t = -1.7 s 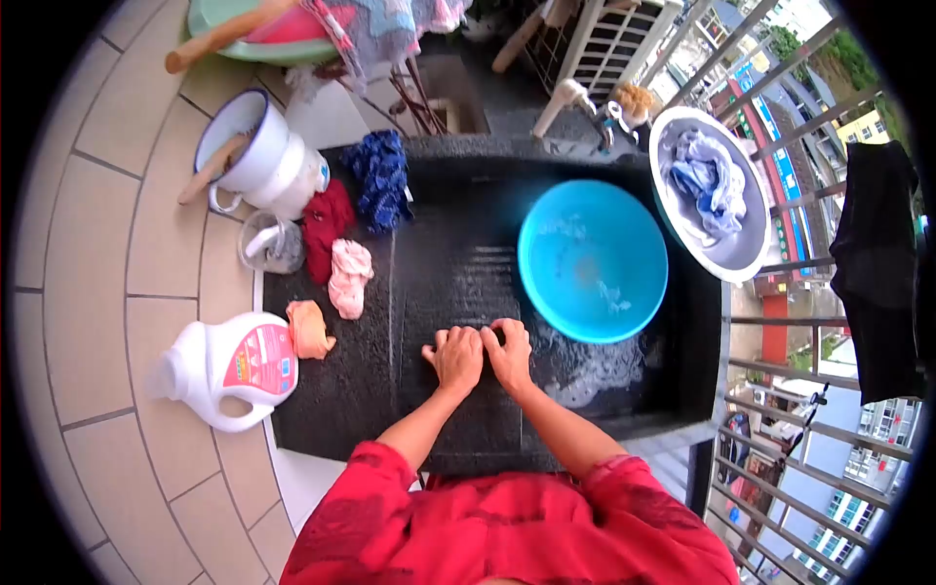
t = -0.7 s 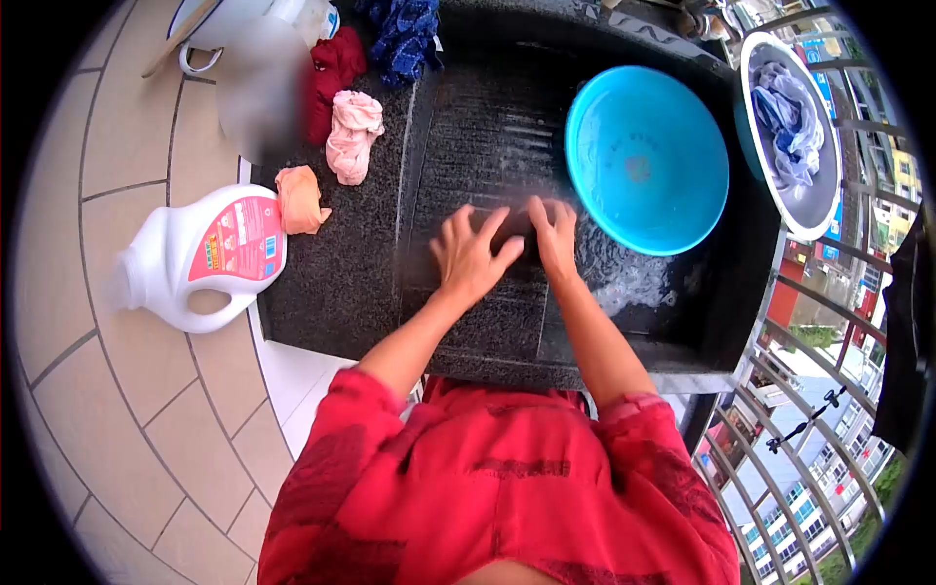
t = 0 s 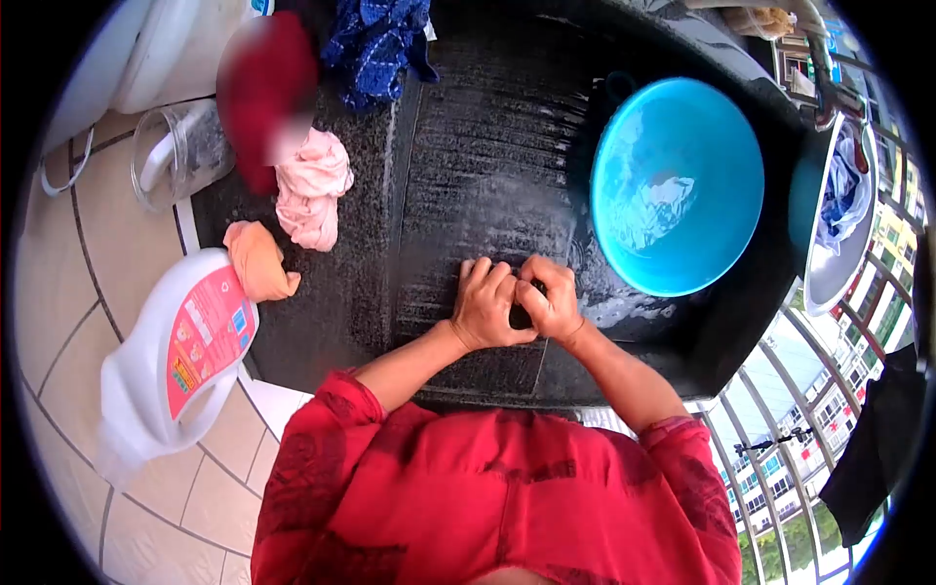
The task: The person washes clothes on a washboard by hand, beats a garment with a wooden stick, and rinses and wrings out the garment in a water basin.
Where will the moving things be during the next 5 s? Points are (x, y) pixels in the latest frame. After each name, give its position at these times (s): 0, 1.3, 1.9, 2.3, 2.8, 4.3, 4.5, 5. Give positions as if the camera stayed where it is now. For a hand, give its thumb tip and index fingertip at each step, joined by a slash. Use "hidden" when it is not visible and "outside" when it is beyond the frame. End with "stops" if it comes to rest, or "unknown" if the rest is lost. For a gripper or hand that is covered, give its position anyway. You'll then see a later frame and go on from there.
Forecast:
black garment: (519, 307) (525, 362) (698, 441) (769, 453) (669, 168) (527, 263) (527, 231) (535, 246)
left hand: (535, 322)/(514, 294) (501, 369)/(493, 367) (336, 353)/(341, 353) (701, 388)/(721, 364) (606, 312)/(610, 294) (527, 310)/(514, 271) (539, 284)/(514, 253) (551, 274)/(510, 255)
right hand: (524, 281)/(531, 283) (549, 365)/(553, 354) (864, 445)/(871, 435) (884, 449)/(885, 440) (637, 232)/(660, 197) (522, 290)/(532, 268) (526, 247)/(536, 246) unknown

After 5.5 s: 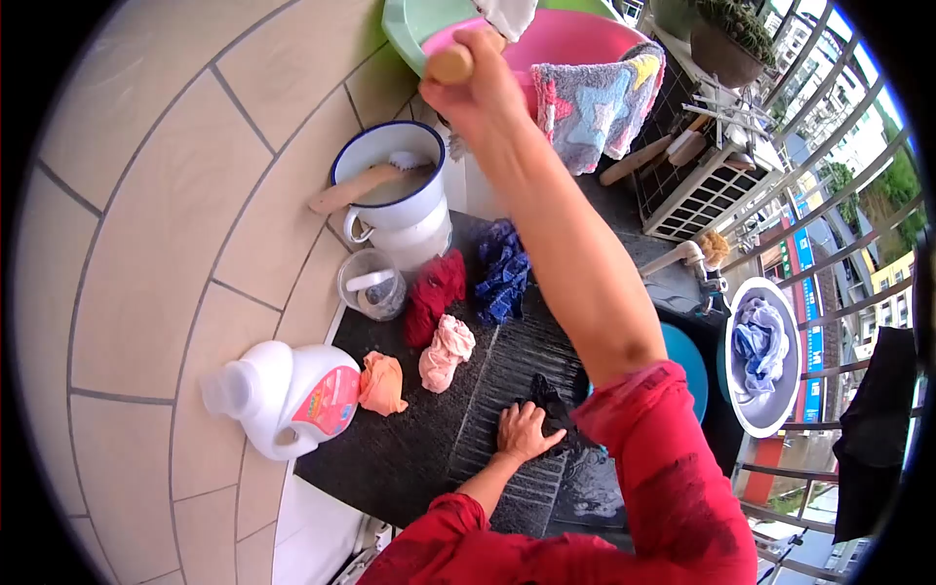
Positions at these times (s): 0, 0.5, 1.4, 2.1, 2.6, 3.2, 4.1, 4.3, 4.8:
black garment: (550, 412) (551, 430) (537, 451) (525, 451) (529, 443) (527, 441) (536, 446) (544, 436) (534, 430)
wooden laundry beating stick: (468, 51) (697, 390) (566, 452) (652, 421) (682, 413) (563, 457) (560, 441) (653, 416) (667, 403)
left hand: (562, 430)/(538, 420) (563, 431)/(537, 416) (547, 472)/(506, 447) (504, 474)/(499, 458) (561, 493)/(569, 481) (532, 451)/(507, 434) (528, 483)/(519, 474) (535, 484)/(522, 474) (530, 459)/(503, 442)
right hand: (456, 32)/(448, 42) (648, 463)/(658, 443) (574, 490)/(587, 473) (626, 506)/(630, 489) (625, 509)/(624, 491) (578, 494)/(581, 497) (568, 474)/(572, 475) (651, 486)/(633, 491) (655, 487)/(641, 482)

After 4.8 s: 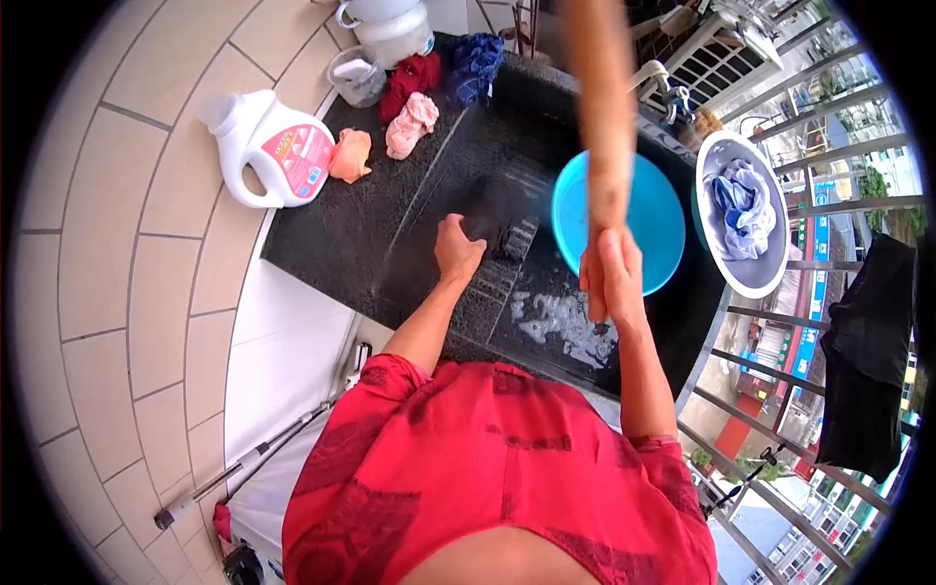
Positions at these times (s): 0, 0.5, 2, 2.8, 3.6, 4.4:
black garment: (491, 215) (497, 210) (492, 210) (494, 209) (494, 209) (475, 194)
wooden laundry beating stick: (608, 146) (638, 138) (646, 149) (531, 226) (573, 191) (590, 134)
left hand: (482, 237)/(458, 218) (502, 257)/(507, 233) (494, 252)/(507, 244) (470, 258)/(476, 242) (459, 219)/(453, 207) (467, 210)/(459, 194)
right hand: (597, 233)/(586, 241) (603, 229)/(595, 234) (613, 235)/(597, 232) (545, 270)/(549, 282) (562, 265)/(559, 265) (600, 237)/(587, 251)

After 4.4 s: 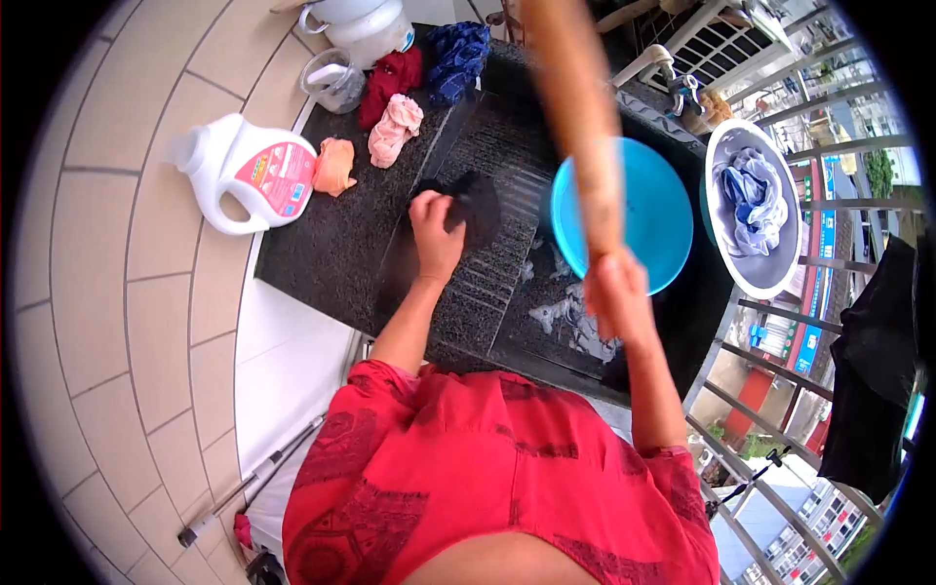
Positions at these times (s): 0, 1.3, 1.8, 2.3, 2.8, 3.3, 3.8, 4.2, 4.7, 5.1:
black garment: (465, 206) (475, 231) (475, 229) (485, 233) (480, 235) (488, 219) (477, 227) (485, 211) stops
wooden laundry beating stick: (588, 139) (513, 251) (516, 247) (521, 239) (516, 244) (503, 269) (516, 253) (679, 181) (665, 155) (646, 124)
left hand: (459, 221)/(449, 205) (482, 265)/(473, 225) (474, 251)/(455, 232) (487, 262)/(490, 241) (493, 254)/(453, 231) (474, 274)/(451, 252) (476, 250)/(454, 232) (478, 258)/(488, 243) (495, 253)/(449, 224) (484, 259)/(484, 223)
right hand: (600, 258)/(587, 269) (526, 293)/(532, 305) (533, 282)/(541, 283) (535, 299)/(554, 282) (537, 293)/(548, 283) (541, 321)/(555, 305) (537, 314)/(547, 299) (565, 264)/(579, 254) (566, 254)/(576, 252) (591, 259)/(601, 248)

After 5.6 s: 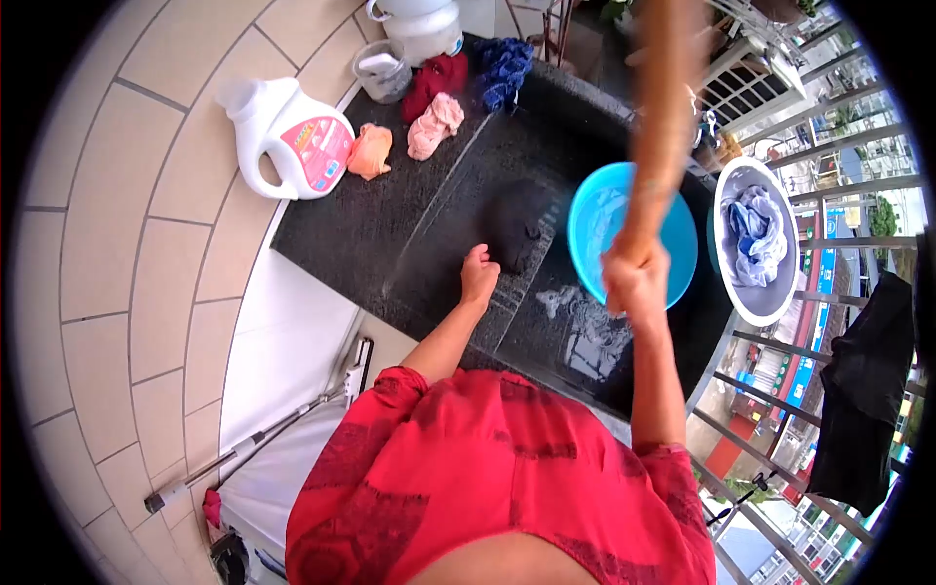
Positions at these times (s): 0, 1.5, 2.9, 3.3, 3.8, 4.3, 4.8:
black garment: (515, 224) (530, 218) (499, 223) (484, 240) (490, 242) (497, 220) (516, 222)
wooden laundry beating stick: (658, 146) (635, 170) (543, 236) (526, 255) (530, 255) (546, 229) (631, 214)
left hand: (494, 264)/(486, 241) (503, 239)/(480, 223) (494, 257)/(501, 241) (498, 267)/(500, 251) (494, 261)/(473, 250) (494, 246)/(468, 229) (504, 268)/(513, 252)
right hand: (600, 255)/(607, 254) (594, 287)/(603, 276) (548, 310)/(553, 302) (548, 315)/(557, 302) (548, 317)/(557, 309) (546, 306)/(557, 293) (575, 292)/(578, 288)

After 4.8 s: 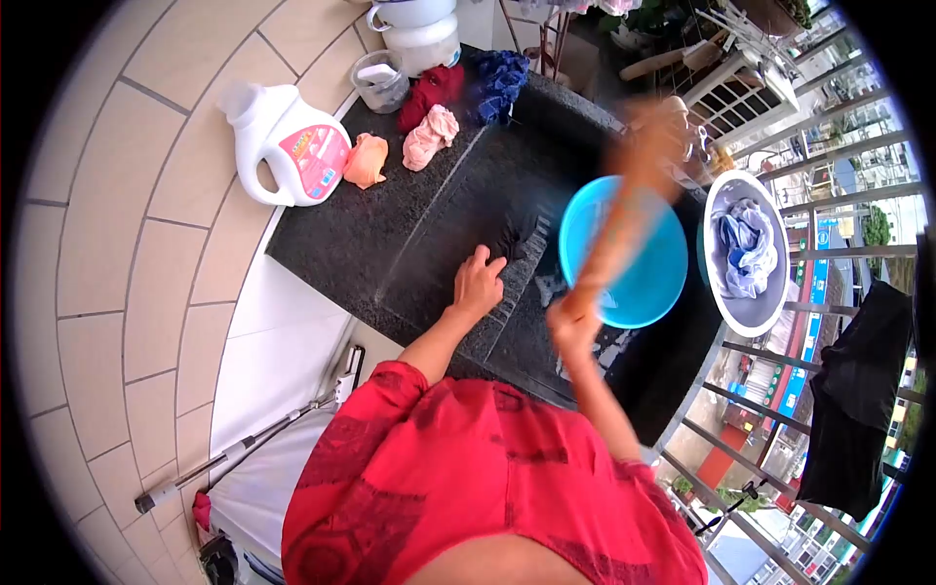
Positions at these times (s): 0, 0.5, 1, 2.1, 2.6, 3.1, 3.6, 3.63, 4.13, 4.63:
black garment: (507, 234) (505, 231) (509, 237) (502, 265) (509, 243) (512, 228) (511, 239) (511, 236) (515, 219) (575, 227)
wooden laundry beating stick: (622, 227) (661, 183) (586, 350) (631, 408) stops
left hand: (495, 279)/(504, 263) (474, 280)/(482, 268) (489, 264)/(475, 244) (490, 288)/(497, 241) (510, 262)/(508, 236) (518, 243)/(508, 203) (507, 262)/(509, 236) (510, 262)/(510, 235) (530, 227)/(515, 211) (550, 216)/(547, 210)
right hand: (564, 303)/(567, 299) (565, 291)/(576, 281) (620, 420)/(632, 408) (518, 254)/(525, 255) (512, 237)/(518, 240) (531, 202)/(537, 204) (505, 246)/(510, 250) (508, 241)/(512, 246) (515, 202)/(517, 209) (613, 216)/(603, 225)

